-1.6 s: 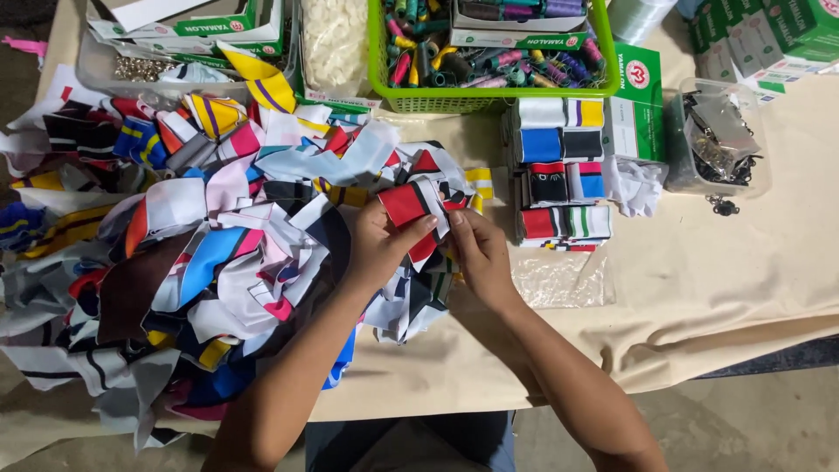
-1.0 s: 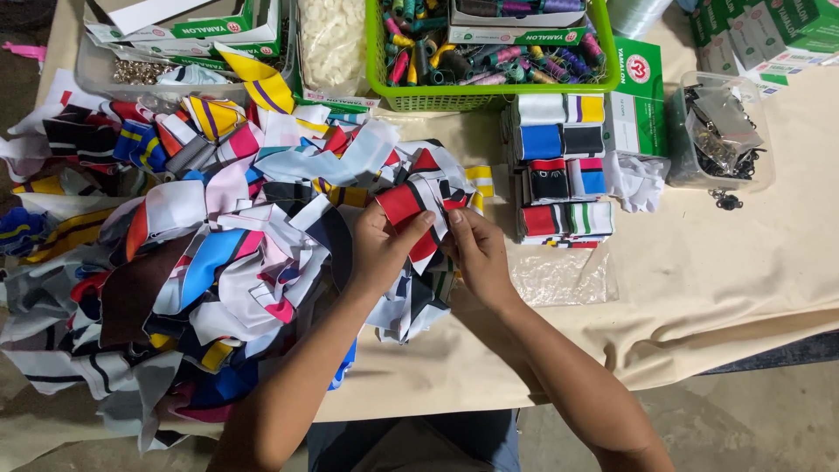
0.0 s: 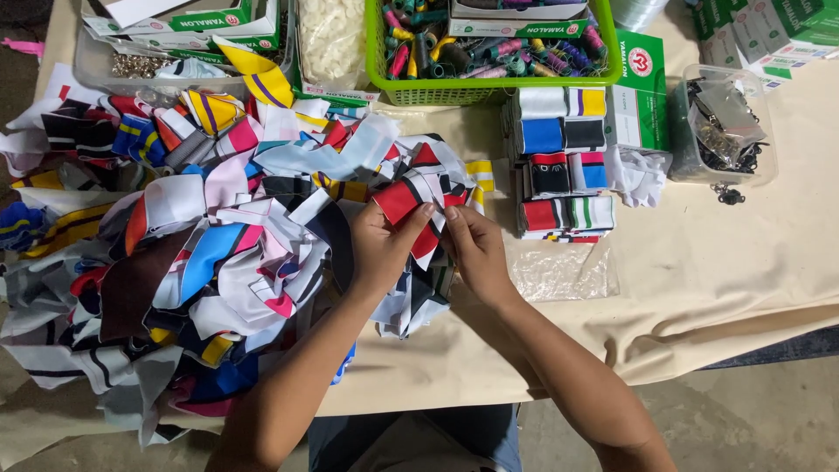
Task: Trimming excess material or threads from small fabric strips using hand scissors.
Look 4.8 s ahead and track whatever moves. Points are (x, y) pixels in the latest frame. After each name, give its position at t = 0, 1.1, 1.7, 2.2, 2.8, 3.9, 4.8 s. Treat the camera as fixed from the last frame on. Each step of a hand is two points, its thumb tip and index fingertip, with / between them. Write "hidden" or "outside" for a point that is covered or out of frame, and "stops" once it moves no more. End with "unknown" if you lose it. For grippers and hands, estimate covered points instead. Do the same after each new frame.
red, black and white striped fabric strip: (412, 206) (414, 210) (416, 210) (417, 210) (419, 211) (423, 215) (427, 216)
left hand: (435, 208)/(422, 188) (441, 216)/(424, 193) (444, 217)/(427, 193) (444, 218)/(427, 195) (444, 222)/(429, 198) (450, 224)/(437, 203) (458, 227)/(442, 198)

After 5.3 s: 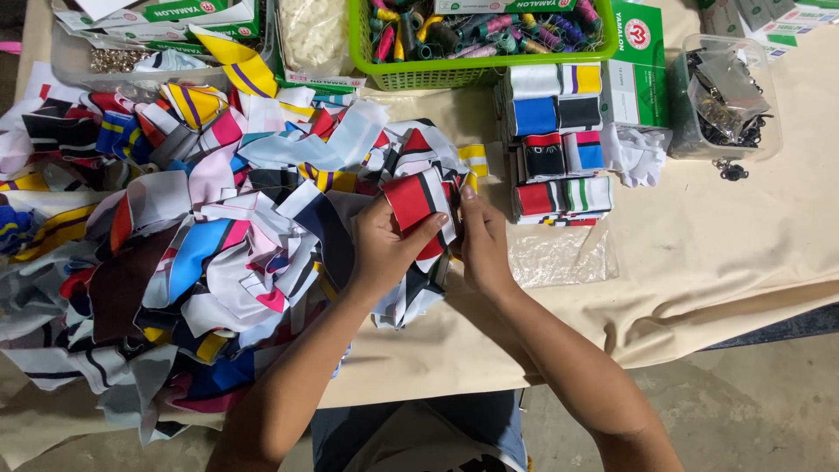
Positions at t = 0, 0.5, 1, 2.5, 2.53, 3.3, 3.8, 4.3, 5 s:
red, black and white striped fabric strip: (418, 205) (357, 171) (420, 200) (412, 182) (413, 182) (401, 190) (378, 173) (383, 170) (395, 175)
small thread snips: (459, 201) (455, 210) (490, 189) (458, 151) (461, 148) (462, 173) (437, 192) (426, 187) (431, 185)
left hand: (447, 219)/(431, 189) (397, 191)/(352, 147) (439, 245)/(419, 199) (430, 156)/(412, 186) (422, 149)/(407, 187) (393, 164)/(396, 170) (388, 166)/(381, 159) (397, 161)/(398, 156) (414, 179)/(404, 162)
right hand: (470, 184)/(461, 225) (424, 212)/(433, 216) (450, 191)/(450, 182) (419, 163)/(426, 180) (422, 161)/(428, 177) (431, 186)/(427, 184) (443, 172)/(418, 193) (432, 178)/(415, 202) (438, 174)/(424, 213)

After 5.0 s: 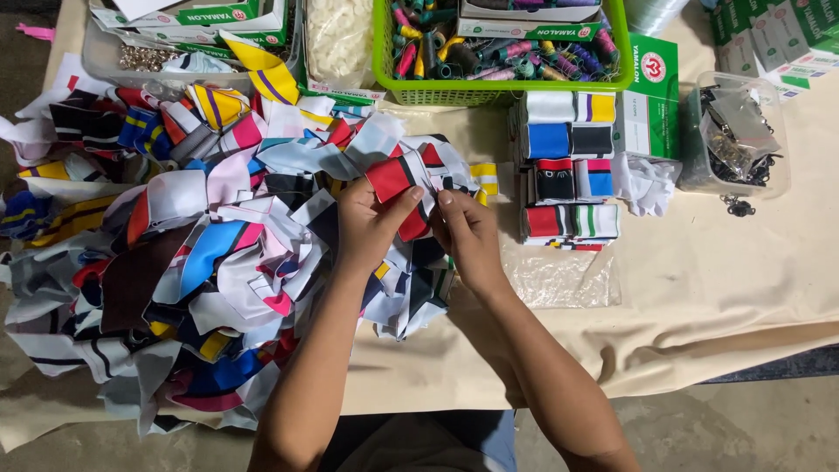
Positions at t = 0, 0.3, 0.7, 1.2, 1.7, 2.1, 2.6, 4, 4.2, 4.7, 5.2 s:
red, black and white striped fabric strip: (404, 186) (403, 187) (403, 187) (407, 190) (409, 190) (410, 193) (412, 194) (414, 197) stops
left hand: (422, 192)/(413, 175) (426, 193)/(415, 174) (427, 193)/(416, 173) (430, 198)/(420, 182) (430, 200)/(422, 183) (433, 203)/(423, 183) (435, 205)/(424, 182) (436, 207)/(429, 190) (440, 208)/(432, 192) stops
right hand: (445, 189)/(429, 226) (444, 191)/(434, 228) (444, 190)/(434, 229) (447, 187)/(438, 229) (449, 189)/(441, 227) (452, 188)/(441, 225) (452, 189)/(442, 225) (454, 189)/(444, 222) stops

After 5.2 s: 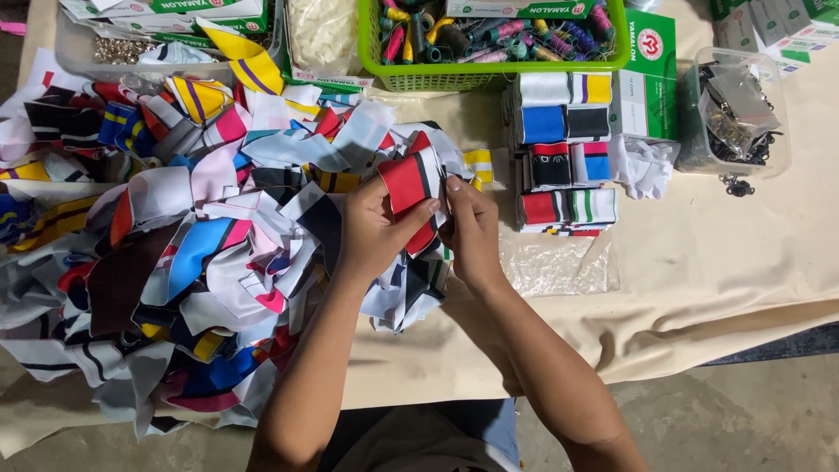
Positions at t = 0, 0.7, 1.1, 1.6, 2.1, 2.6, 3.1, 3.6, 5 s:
red, black and white striped fabric strip: (412, 189) (414, 189) (415, 192) (409, 185) (424, 183) (398, 174) (403, 176) (409, 167) (435, 204)
small thread snips: (444, 186) (446, 188) (446, 188) (447, 190) (502, 178) (481, 174) (473, 181) (500, 175) (481, 172)
left hand: (437, 203)/(428, 181) (439, 206)/(429, 182) (439, 208)/(432, 184) (434, 201)/(421, 170) (452, 214)/(439, 169) (349, 149)/(387, 161) (399, 163)/(397, 158) (431, 189)/(410, 152) (449, 193)/(449, 171)
right hand: (455, 177)/(443, 215) (456, 176)/(438, 214) (457, 177)/(440, 215) (454, 171)/(439, 205) (459, 168)/(456, 172) (447, 196)/(446, 193) (433, 190)/(442, 192) (460, 160)/(464, 165) (443, 179)/(460, 200)

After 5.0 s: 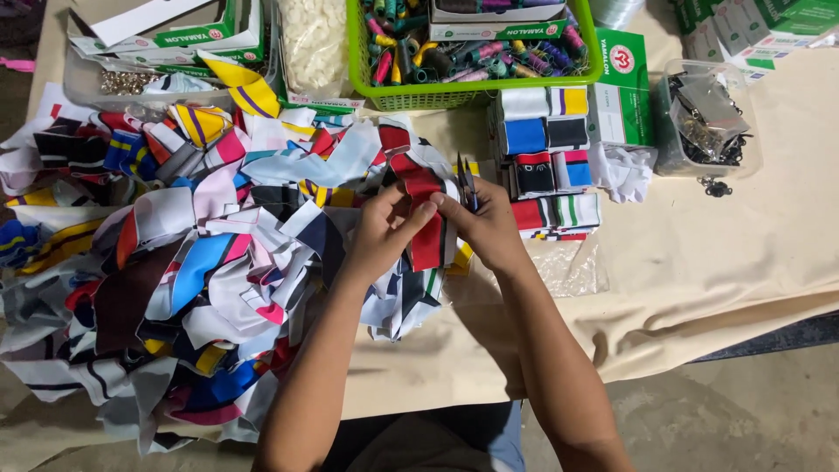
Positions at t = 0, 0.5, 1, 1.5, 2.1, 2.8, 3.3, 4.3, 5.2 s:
red, black and white striped fabric strip: (425, 216) (418, 219) (414, 218) (382, 193) (394, 196) (393, 195) (398, 198) (399, 198) (386, 188)
small thread snips: (467, 185) (464, 181) (470, 183) (426, 204) (427, 197) (429, 198) (428, 196) (435, 197) (438, 194)
left hand: (437, 206)/(437, 185) (411, 184)/(411, 179) (413, 186)/(413, 187) (397, 190)/(386, 177) (418, 203)/(406, 183) (416, 201)/(405, 182) (421, 204)/(411, 185) (423, 208)/(411, 186) (410, 198)/(395, 175)
right hand: (431, 192)/(449, 211) (432, 195)/(435, 202) (434, 185)/(434, 194) (435, 191)/(414, 207) (434, 188)/(420, 225) (435, 187)/(424, 226) (436, 185)/(423, 224) (445, 184)/(428, 221) (447, 180)/(429, 218)

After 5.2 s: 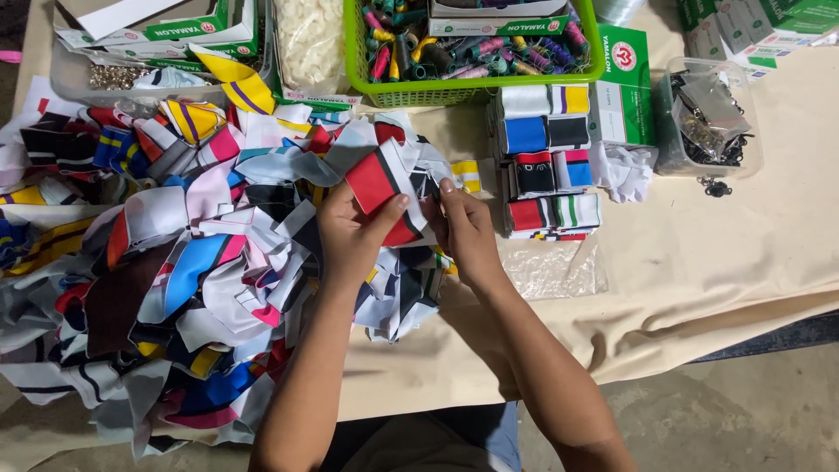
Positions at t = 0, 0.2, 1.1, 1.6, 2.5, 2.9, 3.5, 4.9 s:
red, black and white striped fabric strip: (384, 189) (386, 187) (410, 202) (410, 202) (413, 203) (408, 200) (412, 202) (419, 207)
left hand: (409, 200)/(394, 176) (412, 199)/(392, 173) (438, 214)/(422, 186) (438, 214)/(422, 185) (441, 215)/(421, 182) (433, 214)/(416, 181) (441, 216)/(423, 183) (445, 223)/(432, 192)
right hand: (446, 181)/(428, 220) (429, 191)/(423, 234) (448, 177)/(427, 215) (453, 179)/(431, 213) (453, 174)/(429, 211) (451, 183)/(432, 221) stops

